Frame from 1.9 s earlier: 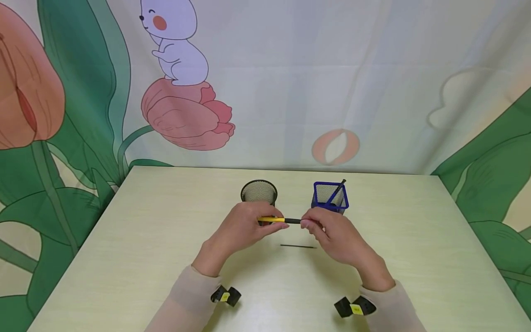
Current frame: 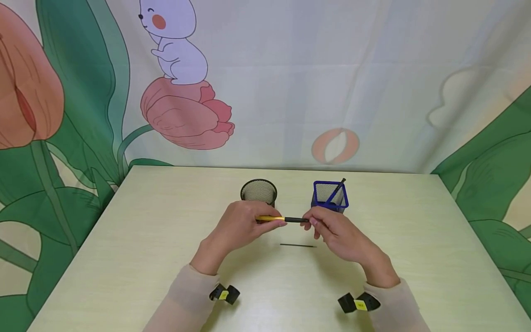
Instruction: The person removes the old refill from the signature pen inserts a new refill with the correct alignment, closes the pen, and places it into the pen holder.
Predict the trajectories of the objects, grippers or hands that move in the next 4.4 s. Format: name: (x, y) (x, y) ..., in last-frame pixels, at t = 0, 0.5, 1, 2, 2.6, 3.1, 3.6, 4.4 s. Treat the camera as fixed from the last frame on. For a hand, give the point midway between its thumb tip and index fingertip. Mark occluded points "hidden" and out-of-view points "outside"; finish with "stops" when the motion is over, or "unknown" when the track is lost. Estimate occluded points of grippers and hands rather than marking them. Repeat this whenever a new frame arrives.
yellow and black pen: (280, 219) (281, 220) (284, 221) (292, 220) (298, 215) (302, 214) (302, 212) (308, 206)
left hand: (275, 217) (276, 217) (278, 219) (276, 217) (271, 213) (270, 212) (271, 210) (282, 198)
right hand: (297, 216) (297, 217) (296, 215) (300, 218) (307, 215) (311, 213) (306, 209) (303, 205)

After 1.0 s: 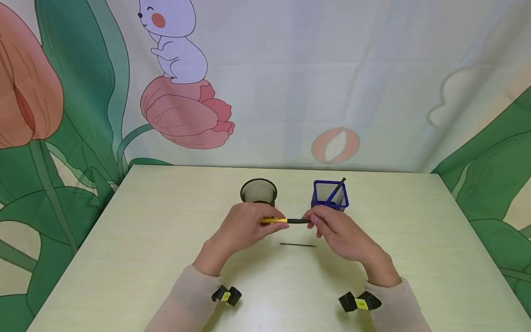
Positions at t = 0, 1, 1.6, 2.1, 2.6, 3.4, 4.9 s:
yellow and black pen: (284, 220) (293, 219) (298, 215) (302, 214) (302, 211) (308, 205) (329, 181)
left hand: (278, 218) (276, 217) (271, 213) (270, 212) (271, 209) (282, 198) (317, 176)
right hand: (296, 214) (300, 218) (307, 214) (311, 212) (306, 209) (303, 205) (318, 183)

